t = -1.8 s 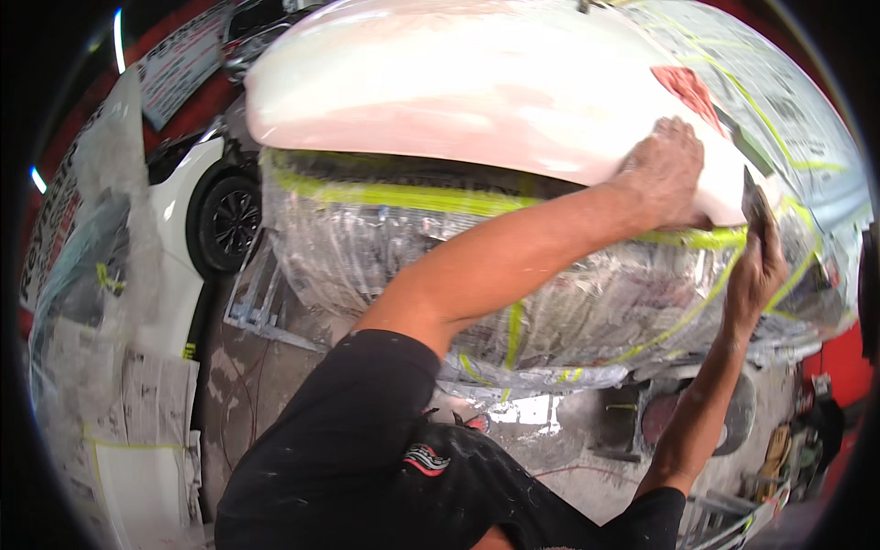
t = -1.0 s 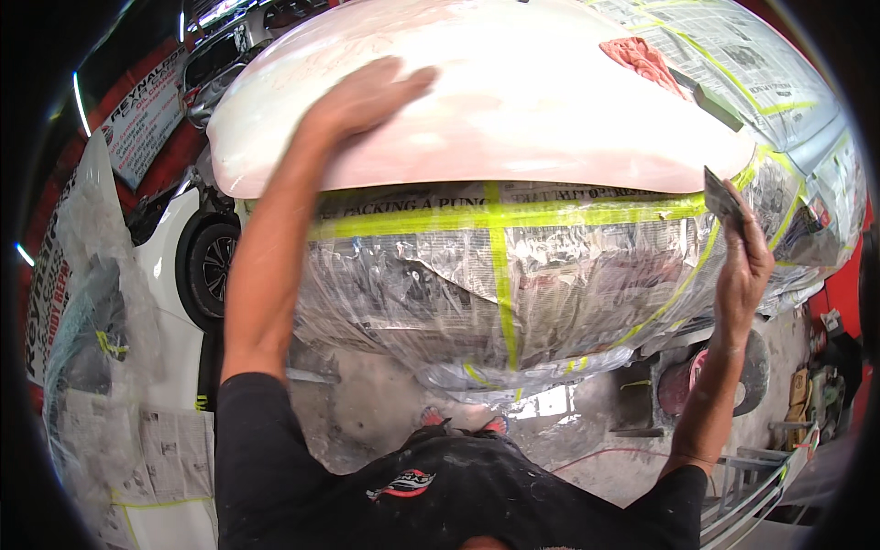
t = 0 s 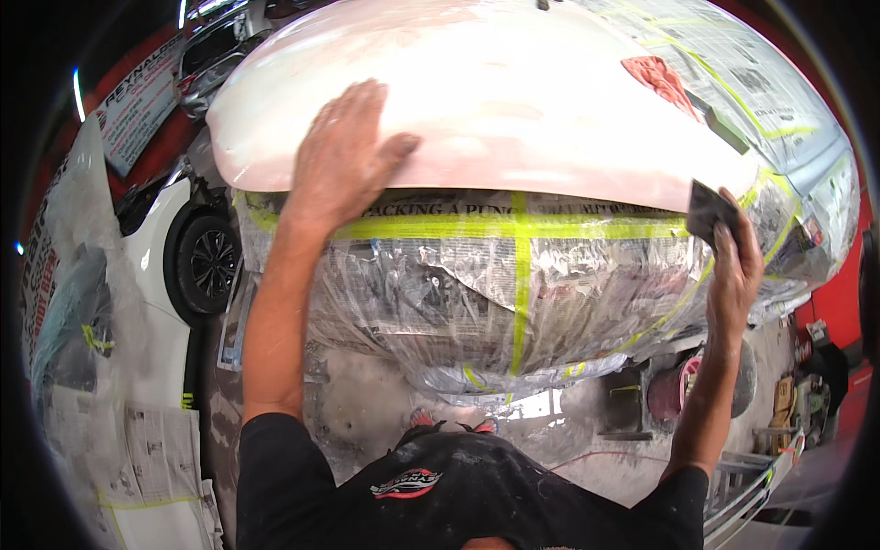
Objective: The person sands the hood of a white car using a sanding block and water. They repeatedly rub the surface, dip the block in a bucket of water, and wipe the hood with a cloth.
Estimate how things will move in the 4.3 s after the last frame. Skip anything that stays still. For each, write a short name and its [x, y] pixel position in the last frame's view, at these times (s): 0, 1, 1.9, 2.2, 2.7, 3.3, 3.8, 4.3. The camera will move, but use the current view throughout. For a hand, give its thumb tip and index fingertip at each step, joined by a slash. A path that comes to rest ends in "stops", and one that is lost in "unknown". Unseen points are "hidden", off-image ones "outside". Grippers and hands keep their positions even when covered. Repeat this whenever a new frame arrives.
dark sandpaper sheet: [710, 213] [575, 259] [613, 242] [640, 245] [658, 268] [562, 343] [664, 349] [694, 356]
green sanding block: [726, 133] hidden [720, 125] [716, 111] [691, 265] [598, 339] [687, 342] [709, 353]
left hand: [412, 140]/[375, 87] [553, 247]/[552, 267] [603, 224]/[594, 206] [634, 229]/[623, 213] [663, 264]/[652, 233] [574, 340]/[574, 315] [682, 361]/[671, 329] [697, 355]/[680, 356]
right hand: [721, 227]/[720, 192] [567, 296]/[606, 250] [724, 127]/[733, 96] [723, 126]/[723, 96] [677, 291]/[701, 232] [592, 372]/[602, 311] [675, 358]/[689, 309] [691, 383]/[714, 345]

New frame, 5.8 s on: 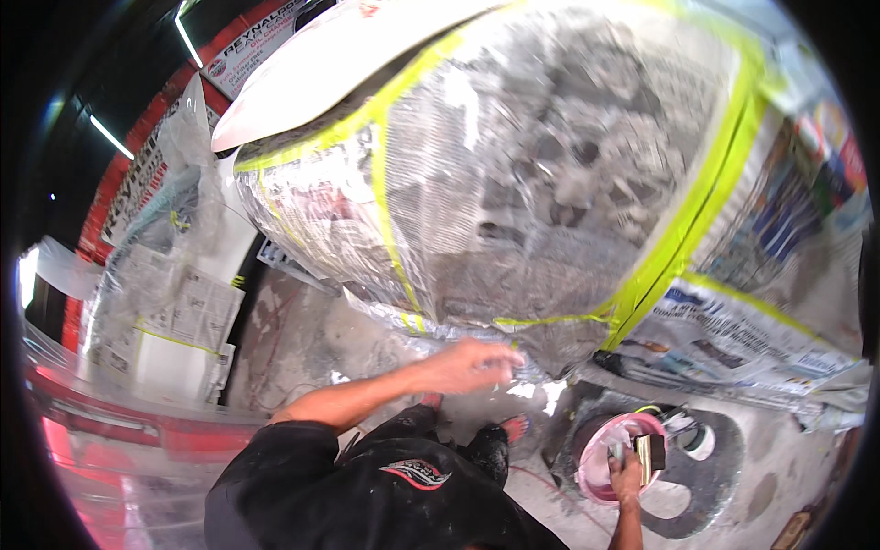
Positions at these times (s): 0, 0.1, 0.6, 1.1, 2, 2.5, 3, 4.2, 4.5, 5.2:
dark sandpaper sheet: hidden hidden outside [456, 21] [487, 16] outside [513, 4] outside outside outside
green sanding block: [617, 455] [650, 452] outside [473, 4] [499, 2] outside outside outside outside outside
pink cloth: [369, 10] [369, 10] [369, 10] [369, 10] outside outside [391, 5] [377, 12] [375, 6] [366, 4]
left hand: [509, 378]/[518, 364] [468, 287]/[482, 266] [558, 34]/[535, 17] outside outside outside [393, 10]/[391, 5] outside outside outside
right hand: [617, 461]/[625, 447] [644, 461]/[650, 448] outside [459, 17]/outside [486, 5]/outside outside outside outside outside [497, 1]/outside

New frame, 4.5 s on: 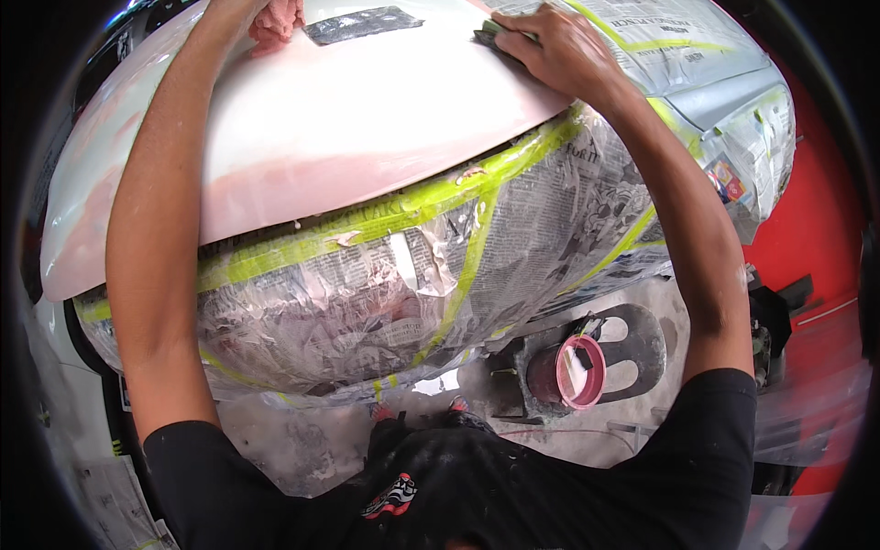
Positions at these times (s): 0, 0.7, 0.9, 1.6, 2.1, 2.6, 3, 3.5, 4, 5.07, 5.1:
dark sandpaper sheet: [487, 40] [540, 73] [596, 67] [624, 76] [568, 92] [546, 58] [650, 174] [655, 245] [642, 222] [627, 232] [627, 231]
green sanding block: [503, 32] [560, 70] [610, 67] [641, 77] [580, 84] [560, 52] [664, 172] [644, 255] [633, 235] [618, 249] [618, 249]
pink cloth: [276, 25] [280, 19] [283, 2] [283, 8] [277, 30] [291, 24] [274, 26] stops
left hand: outside outside outside outside outside outside [439, 12]/outside [571, 101]/[557, 70] [527, 132]/[518, 94] [538, 90]/[508, 58] [541, 98]/[513, 65]
right hand: [501, 39]/[502, 18] [554, 84]/[557, 59] [609, 75]/[612, 59] [637, 85]/[634, 59] [584, 95]/[579, 72] [559, 62]/[556, 29] [666, 185]/[676, 152] [639, 281]/[651, 241] [629, 263]/[640, 222] [619, 280]/[626, 235] [619, 280]/[626, 235]

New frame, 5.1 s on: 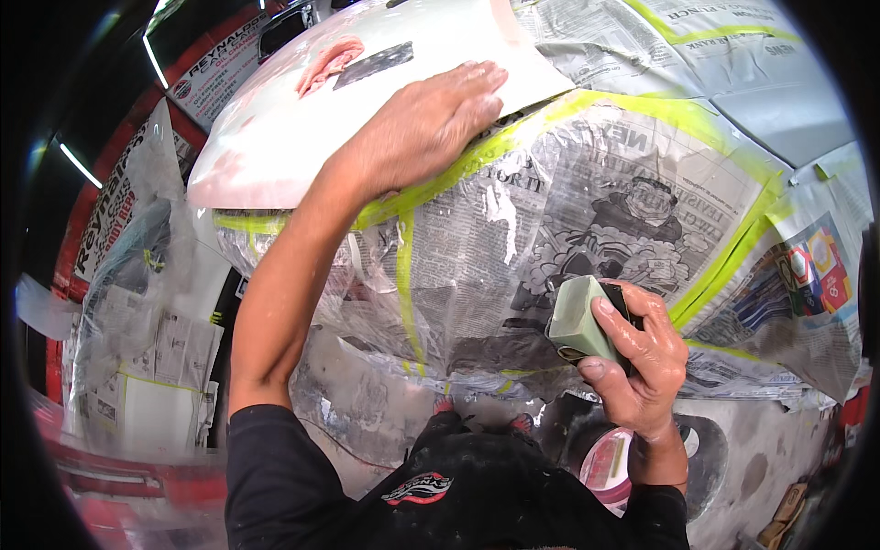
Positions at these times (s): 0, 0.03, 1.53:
dark sandpaper sheet: [612, 302] [612, 302] [370, 152]
green sanding block: [583, 320] [583, 320] [376, 134]
left hand: [495, 102]/[497, 71] [489, 111]/[492, 78] [388, 156]/[379, 101]
right hand: [579, 364]/[593, 304] [579, 364]/[593, 304] [463, 351]/[456, 317]

